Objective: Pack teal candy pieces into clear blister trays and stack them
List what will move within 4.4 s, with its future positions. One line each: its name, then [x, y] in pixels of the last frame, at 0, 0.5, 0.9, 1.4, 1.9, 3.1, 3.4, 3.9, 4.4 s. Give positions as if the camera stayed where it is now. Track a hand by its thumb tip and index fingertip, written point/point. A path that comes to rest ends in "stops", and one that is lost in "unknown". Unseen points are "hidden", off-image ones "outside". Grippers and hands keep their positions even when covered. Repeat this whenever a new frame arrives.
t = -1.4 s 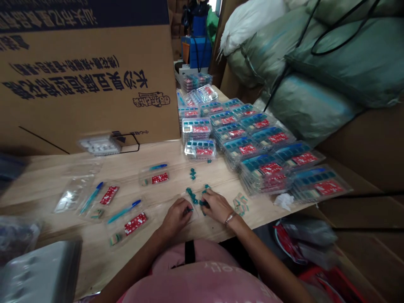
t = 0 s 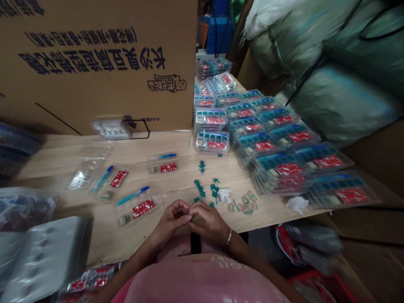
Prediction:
teal candy piece: [220, 155] [220, 155] [220, 155] [220, 155] [220, 155] [221, 152] [221, 151] [221, 164] [222, 165]
left hand: [192, 217]/[187, 213] [185, 208]/[188, 207] [189, 208]/[191, 205] [193, 170]/[199, 168] [203, 150]/[200, 151] [202, 144]/[203, 147] [202, 144]/[202, 147] [203, 145]/[204, 148] [209, 144]/[201, 133]
right hand: [190, 223]/[189, 221] [189, 210]/[191, 211] [206, 168]/[202, 170] [216, 163]/[214, 160] [223, 153]/[223, 151] [220, 156]/[221, 154] [222, 154]/[221, 151] [222, 167]/[224, 171] [224, 168]/[224, 169]

